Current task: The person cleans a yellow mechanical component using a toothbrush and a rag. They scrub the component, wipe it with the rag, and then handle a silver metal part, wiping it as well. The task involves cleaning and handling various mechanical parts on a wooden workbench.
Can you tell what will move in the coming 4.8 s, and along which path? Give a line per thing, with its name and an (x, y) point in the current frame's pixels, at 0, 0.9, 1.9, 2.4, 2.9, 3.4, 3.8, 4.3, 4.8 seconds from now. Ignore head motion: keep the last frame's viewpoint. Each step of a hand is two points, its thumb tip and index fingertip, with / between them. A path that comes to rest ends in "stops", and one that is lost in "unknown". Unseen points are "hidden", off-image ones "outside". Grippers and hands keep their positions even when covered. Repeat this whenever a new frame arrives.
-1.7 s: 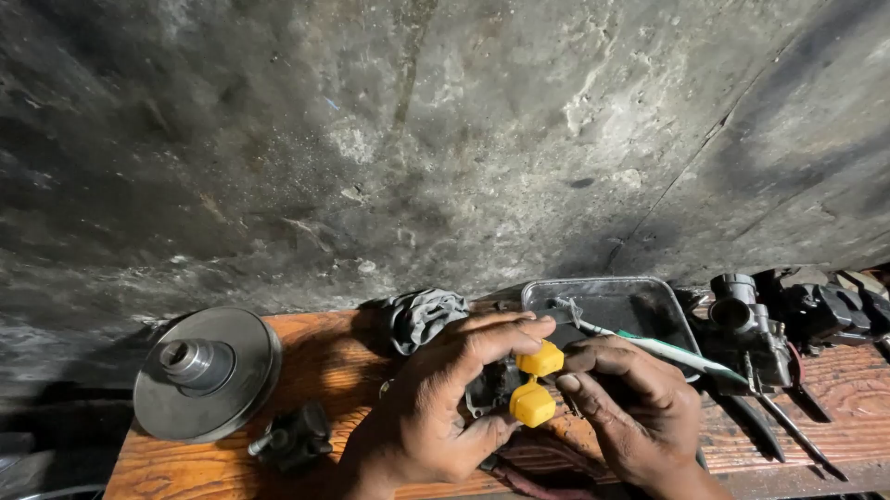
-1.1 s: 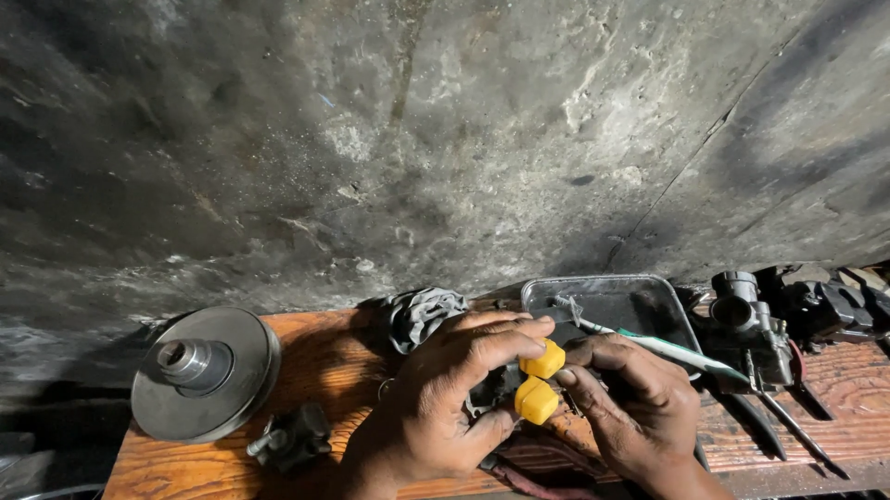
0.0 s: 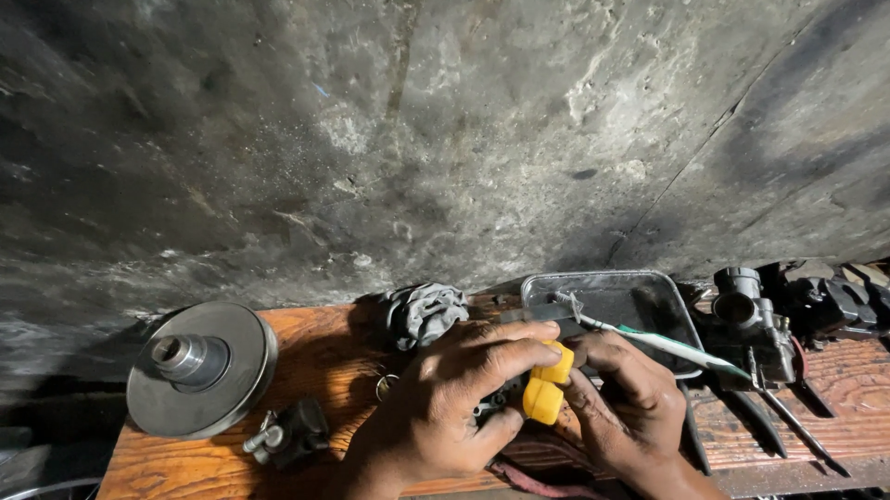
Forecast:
yellow carburetor float: (548, 383) (534, 417) (511, 377) (509, 365) (557, 324) (588, 300) (588, 292) (559, 313) (535, 323)
open metal carburetor body: (498, 399) (498, 399) (498, 399) (498, 399) (498, 399) (503, 379) (514, 369) (517, 366) (505, 393)
left hand: (511, 398)/(554, 352) (502, 428)/(570, 369) (458, 395)/(531, 345) (469, 390)/(507, 333) (455, 367)/(474, 308) (477, 353)/(488, 334) (483, 358)/(508, 330) (501, 329)/(500, 327) (501, 331)/(493, 318)
right hand: (565, 373)/(566, 365) (545, 394)/(539, 383) (538, 394)/(548, 366) (534, 397)/(545, 357) (578, 363)/(599, 320) (610, 336)/(636, 299) (610, 322)/(633, 289) (580, 349)/(588, 301) (556, 356)/(565, 324)

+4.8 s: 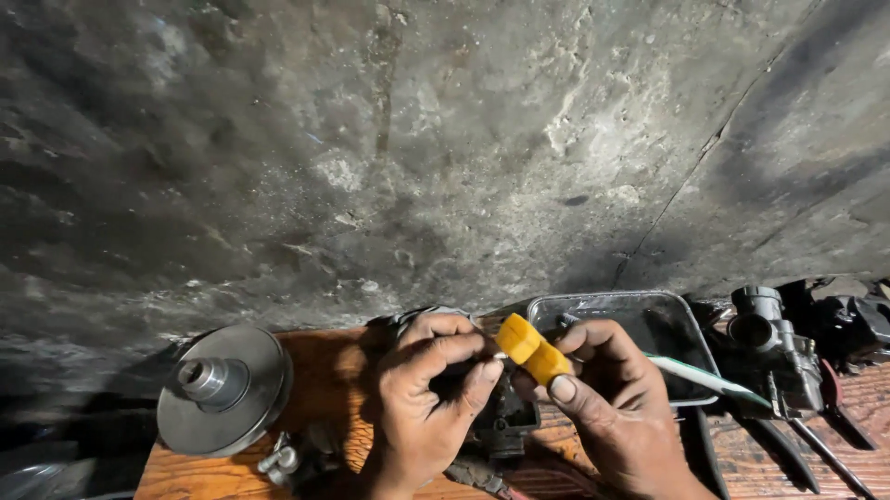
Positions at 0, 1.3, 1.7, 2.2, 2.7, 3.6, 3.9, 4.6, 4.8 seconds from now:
yellow carburetor float: (534, 350) (521, 354) (523, 353) (527, 351) (531, 350) (515, 366) (507, 373) (511, 355) (508, 359)
small float needle valve: (498, 357) (496, 346) (497, 347) (485, 344) (496, 350) (505, 348) (507, 348) (514, 337) (511, 341)
left hand: (492, 360)/(486, 347) (488, 351)/(483, 344) (485, 358)/(487, 344) (476, 353)/(473, 344) (490, 356)/(486, 347) (494, 364)/(476, 352) (500, 364)/(488, 346) (496, 400)/(488, 327) (492, 388)/(483, 338)
right hand: (554, 384)/(565, 351) (548, 382)/(521, 334) (551, 379)/(522, 345) (561, 374)/(523, 346) (564, 372)/(524, 335) (542, 391)/(535, 343) (534, 408)/(539, 356) (532, 392)/(550, 344) (526, 397)/(541, 352)

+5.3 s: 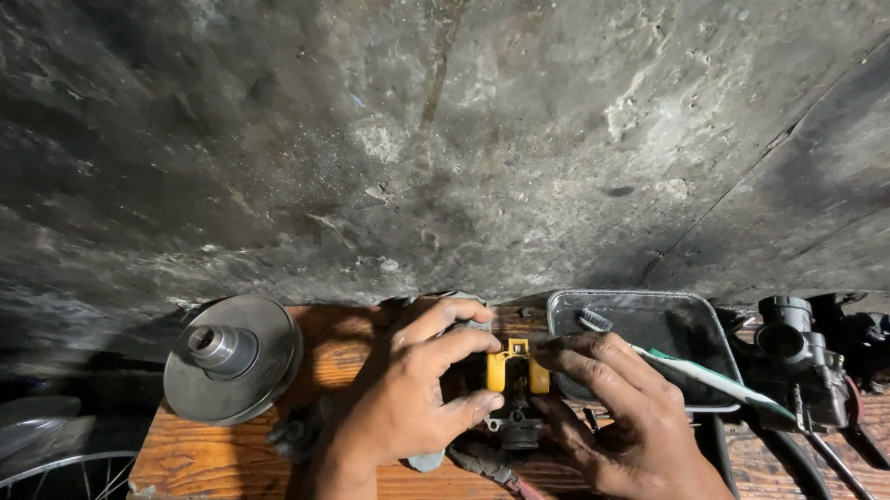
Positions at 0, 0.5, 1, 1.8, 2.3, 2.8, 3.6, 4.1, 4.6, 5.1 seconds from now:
open metal carburetor body: (517, 404) (517, 404) (532, 398) (535, 399) (531, 399) (528, 401) (524, 397) stops
left hand: (501, 400)/(493, 353) (496, 405)/(496, 359) (498, 410)/(500, 356) (508, 407)/(523, 349) (504, 410)/(524, 351) (507, 417)/(522, 352) (512, 414)/(521, 353) (504, 418)/(523, 351) (506, 415)/(526, 352) (511, 416)/(527, 351)
right hand: (549, 412)/(549, 361) (548, 406)/(541, 368) (550, 401)/(544, 370) (551, 408)/(543, 374) (551, 414)/(537, 368) (549, 420)/(536, 371) (601, 422)/(581, 356) (629, 467)/(606, 429) (624, 449)/(628, 427) (648, 459)/(630, 416)

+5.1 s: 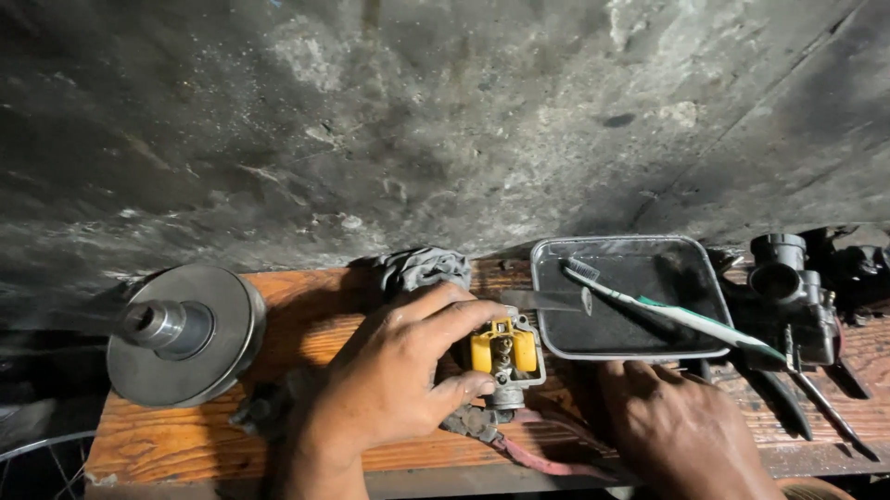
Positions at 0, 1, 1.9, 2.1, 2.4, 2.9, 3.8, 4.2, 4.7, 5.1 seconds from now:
open metal carburetor body: (506, 364) (503, 364) (506, 377) (498, 404) (498, 404) (498, 404) (498, 404) (498, 404) (498, 404) (477, 386)
left hand: (494, 384)/(509, 314) (492, 380)/(503, 316) (508, 374)/(504, 298) (521, 366)/(534, 331) (528, 369)/(536, 342) (504, 365)/(500, 345) (516, 363)/(512, 348) (463, 332)/(471, 307) (453, 319)/(463, 322) (433, 320)/(457, 324)
right hand: (631, 403)/(614, 362) (638, 413)/(620, 359) (576, 374)/(589, 360) (560, 366)/(557, 373) (538, 361)/(548, 372) (532, 381)/(531, 356) (527, 351)/(523, 348) (521, 337)/(530, 325) (547, 341)/(531, 315) (518, 374)/(507, 321)

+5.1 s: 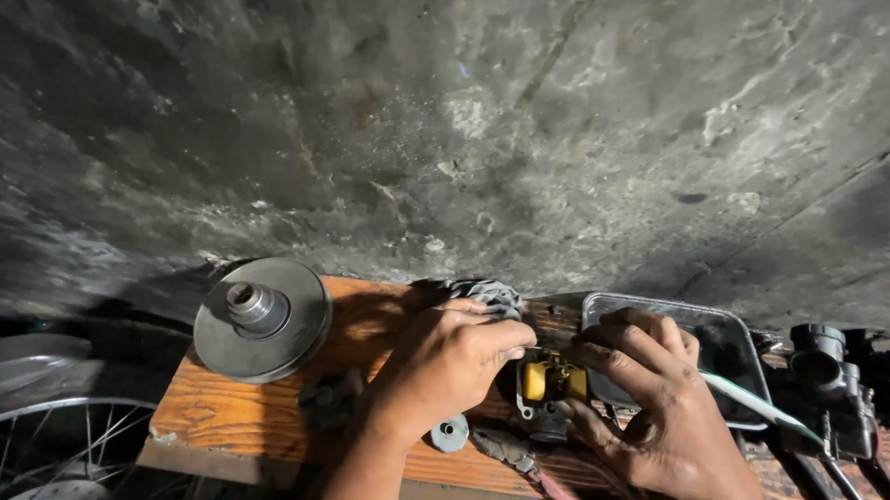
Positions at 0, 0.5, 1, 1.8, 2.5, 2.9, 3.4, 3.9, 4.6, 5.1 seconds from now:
open metal carburetor body: (551, 397) (541, 399) (531, 399) (527, 396) (527, 397) (529, 395) (536, 396) (536, 393) (543, 393) (549, 394)
left hand: (502, 340)/(525, 347) (492, 344)/(532, 339) (480, 341)/(484, 364) (500, 350)/(492, 365) (506, 357)/(507, 365) (500, 351)/(531, 355) (499, 347)/(532, 345) (508, 346)/(546, 332) (513, 342)/(505, 354) (527, 344)/(516, 357)

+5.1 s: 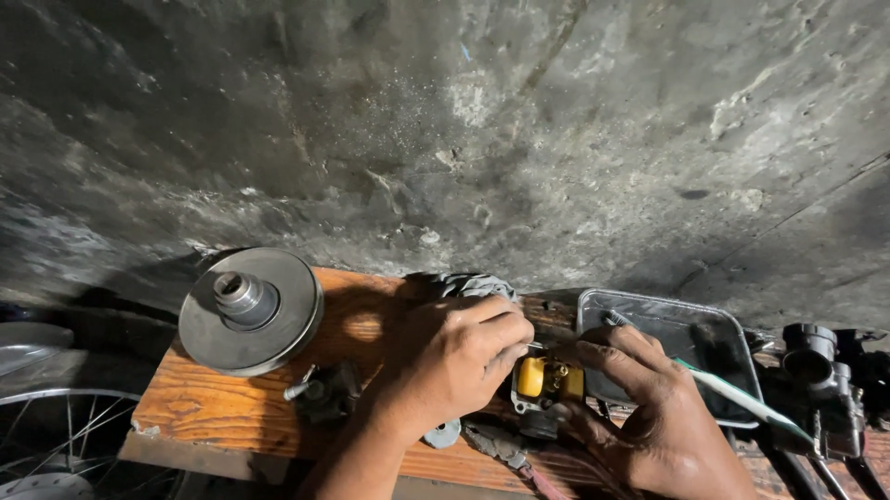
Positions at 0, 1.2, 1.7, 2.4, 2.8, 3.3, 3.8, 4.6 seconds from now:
left hand: (523, 341)/(512, 354) (551, 425)/(548, 320) (544, 424)/(559, 320) (565, 409)/(566, 344) (566, 417)/(570, 354) (560, 409)/(564, 348) (564, 410)/(570, 339) (562, 410)/(551, 351)
right hand: (563, 409)/(547, 352) (587, 403)/(571, 351) (586, 403)/(583, 363) (577, 401)/(570, 370) (580, 399)/(575, 375) (583, 391)/(583, 373) (581, 401)/(590, 376) (680, 361)/(700, 340)

